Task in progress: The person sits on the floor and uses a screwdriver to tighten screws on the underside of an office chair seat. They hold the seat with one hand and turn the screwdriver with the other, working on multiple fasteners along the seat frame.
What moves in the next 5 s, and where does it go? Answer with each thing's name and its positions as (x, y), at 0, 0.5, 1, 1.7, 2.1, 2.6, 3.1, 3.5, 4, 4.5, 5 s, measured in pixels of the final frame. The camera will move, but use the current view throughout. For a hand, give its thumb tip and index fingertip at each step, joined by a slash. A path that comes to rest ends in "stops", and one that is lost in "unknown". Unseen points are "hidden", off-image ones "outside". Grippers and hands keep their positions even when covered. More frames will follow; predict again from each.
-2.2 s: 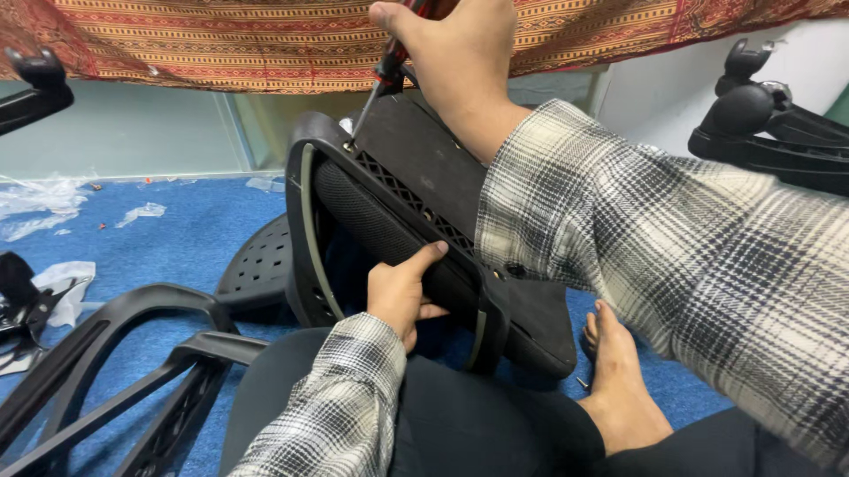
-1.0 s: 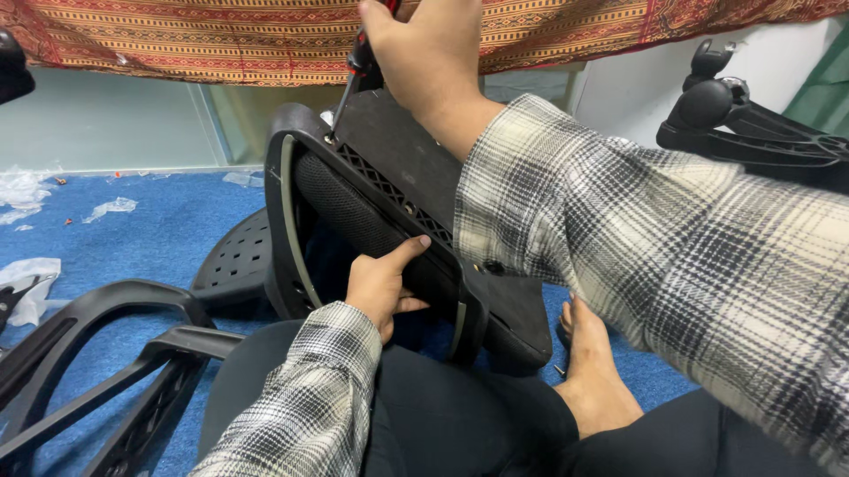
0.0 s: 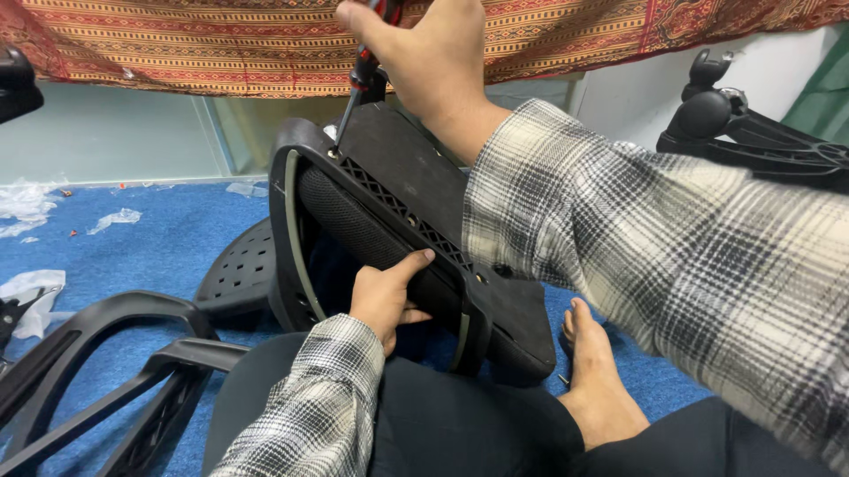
red and black screwdriver: (363, 69) (368, 68) (367, 67) (388, 54) (375, 68) (394, 81) (402, 61) (591, 231) (594, 286) (596, 348) (590, 342)
small metal screw: (333, 152) (333, 155) (332, 154) (337, 148) (339, 152) (340, 151) (354, 163) stops
left hand: (427, 253)/(428, 269) (428, 255)/(429, 272) (427, 256)/(427, 270) (427, 249)/(424, 268) (430, 250)/(419, 262) (429, 251)/(416, 262) (430, 250)/(420, 261) (446, 266)/(434, 275) (450, 271)/(442, 275) (447, 266)/(435, 267) (433, 266)/(423, 271)
right hand: (355, 3)/(381, 24) (362, 8)/(376, 18) (370, 24)/outside (363, 7)/outside (355, 21)/(380, 12) (383, 22)/(399, 25) (407, 3)/(415, 15) (618, 201)/(616, 208) (590, 316)/(595, 310) (582, 372)/(585, 365) (572, 372)/(578, 369)

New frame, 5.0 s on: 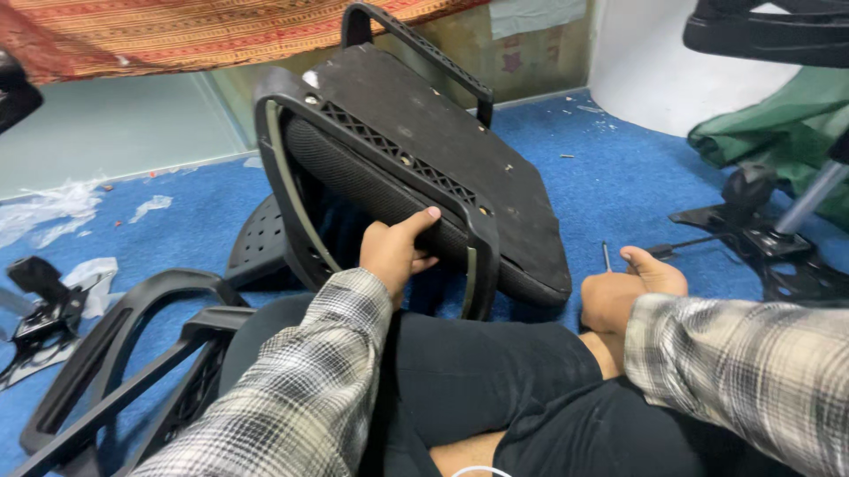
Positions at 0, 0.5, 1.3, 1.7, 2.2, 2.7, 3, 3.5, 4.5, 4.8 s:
red and black screwdriver: (609, 268) (606, 272) (598, 281) stops
black office chair seat with armrests: (395, 166) (396, 163) (400, 160) (400, 161) (408, 158) (410, 152) (420, 153) (414, 151) (409, 150) (412, 159)
left hand: (431, 210)/(425, 221) (425, 201)/(425, 214) (434, 207)/(428, 214) (440, 208)/(428, 215) (446, 204)/(437, 218) (443, 194)/(437, 204) (462, 201)/(449, 204) (459, 197)/(437, 211) (456, 194)/(437, 190) (455, 207)/(428, 210)
right hand: (600, 310)/(607, 306) (583, 249)/(596, 254) (468, 241)/(511, 256) (475, 234)/(512, 244) (464, 246)/(520, 253) (469, 265)/(513, 298) (485, 266)/(512, 290) (492, 272)/(505, 294) (487, 283)/(512, 301) (488, 288)/(515, 307)

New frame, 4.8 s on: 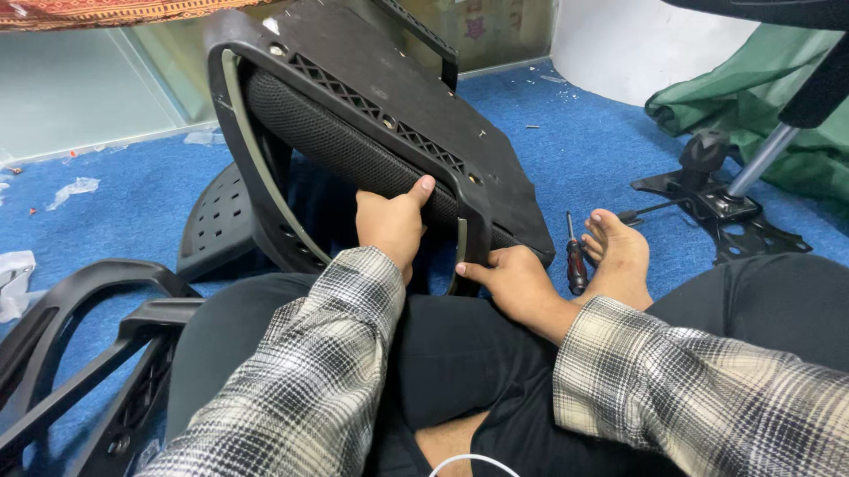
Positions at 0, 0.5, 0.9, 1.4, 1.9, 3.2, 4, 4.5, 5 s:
black office chair seat with armrests: (378, 130) (364, 115) (361, 106) (373, 119) (377, 116) (371, 111) (377, 105) (383, 116) (381, 119)
small metal screw: (474, 179) (474, 179) (474, 179) (474, 179) (474, 179) (474, 179) (474, 179) (474, 179) (456, 153)
left hand: (426, 181)/(397, 186) (406, 170)/(362, 176) (411, 159)/(377, 162) (447, 181)/(405, 169) (449, 173)/(408, 157) (433, 156)/(390, 146) (437, 158)/(393, 149) (438, 164)/(397, 155) (439, 168)/(394, 155)
right hand: (461, 268)/(488, 287) (463, 263)/(489, 282) (475, 237)/(496, 260) (466, 249)/(501, 267) (468, 242)/(498, 266) (464, 233)/(496, 254) (464, 233)/(496, 257) (525, 137)/(509, 143) (494, 117)/(492, 115)

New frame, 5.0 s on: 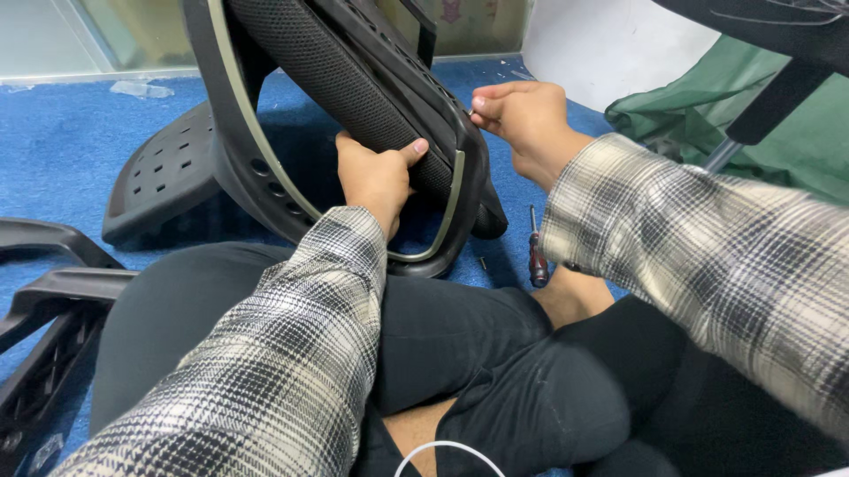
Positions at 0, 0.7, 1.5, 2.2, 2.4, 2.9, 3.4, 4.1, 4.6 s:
black office chair seat with armrests: (361, 80) (358, 74) (360, 75) (347, 73) (344, 71) (358, 90) (358, 89) (358, 93) (351, 90)
small metal screw: (471, 111) (467, 116) (457, 116) (455, 111) (454, 123) (460, 137) (461, 135) (460, 137) hidden
left hand: (420, 143)/(370, 124) (421, 145)/(372, 126) (425, 130)/(373, 120) (432, 136)/(385, 120) (433, 151)/(386, 128) (443, 166)/(433, 171) (452, 175)/(455, 180) (456, 174)/(440, 193) (446, 164)/(419, 186)
right hand: (479, 98)/(477, 96) (475, 114)/(475, 106) (458, 116)/(452, 134) (469, 117)/(458, 135) (468, 132)/(467, 146) (478, 148)/(472, 159) (477, 145)/(472, 158) (477, 138)/(475, 148) (464, 173)/(483, 132)

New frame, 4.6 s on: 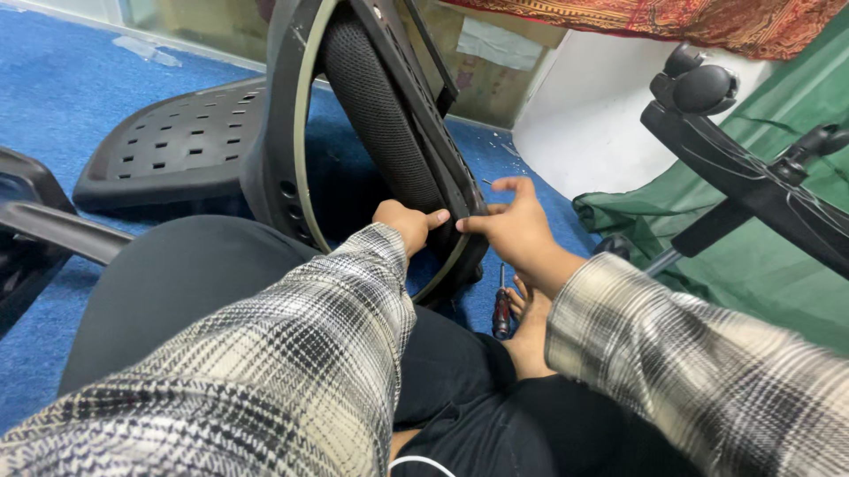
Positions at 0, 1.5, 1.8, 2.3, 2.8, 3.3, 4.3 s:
black office chair seat with armrests: (385, 119) (391, 113) (398, 112) (399, 116) (401, 111) (395, 109) (409, 121)
left hand: (449, 211)/(416, 221) (455, 188)/(444, 194) (456, 179)/(444, 193) (456, 180)/(447, 193) (463, 178)/(447, 199) (475, 197)/(446, 203) (474, 216)/(447, 226)
right hand: (464, 224)/(488, 193) (468, 195)/(483, 188) (467, 191)/(483, 186) (468, 194)/(485, 190) (465, 196)/(473, 188) (505, 230)/(491, 221) (494, 325)/(510, 318)

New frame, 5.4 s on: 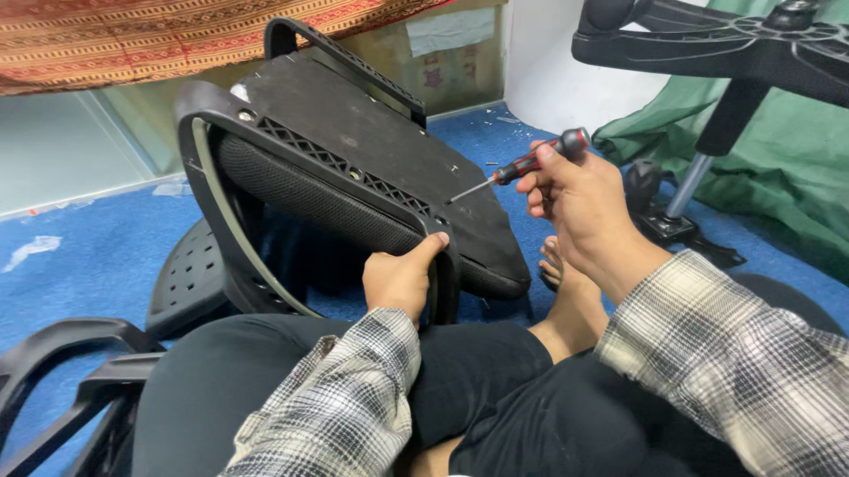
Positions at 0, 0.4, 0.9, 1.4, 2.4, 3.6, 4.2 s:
red and black screwdriver: (520, 167) (521, 176) (515, 166) (509, 163) (507, 160) (496, 144) (496, 150)
left hand: (440, 236)/(429, 249) (437, 238)/(424, 248) (434, 236)/(419, 238) (434, 237)/(418, 237) (435, 234)/(421, 239) (394, 224)/(415, 234) (409, 234)/(413, 236)
right hand: (548, 145)/(533, 152) (550, 150)/(543, 154) (538, 139)/(563, 116) (526, 132)/(549, 106) (521, 138)/(550, 99) (501, 123)/(542, 75) (493, 128)/(549, 86)

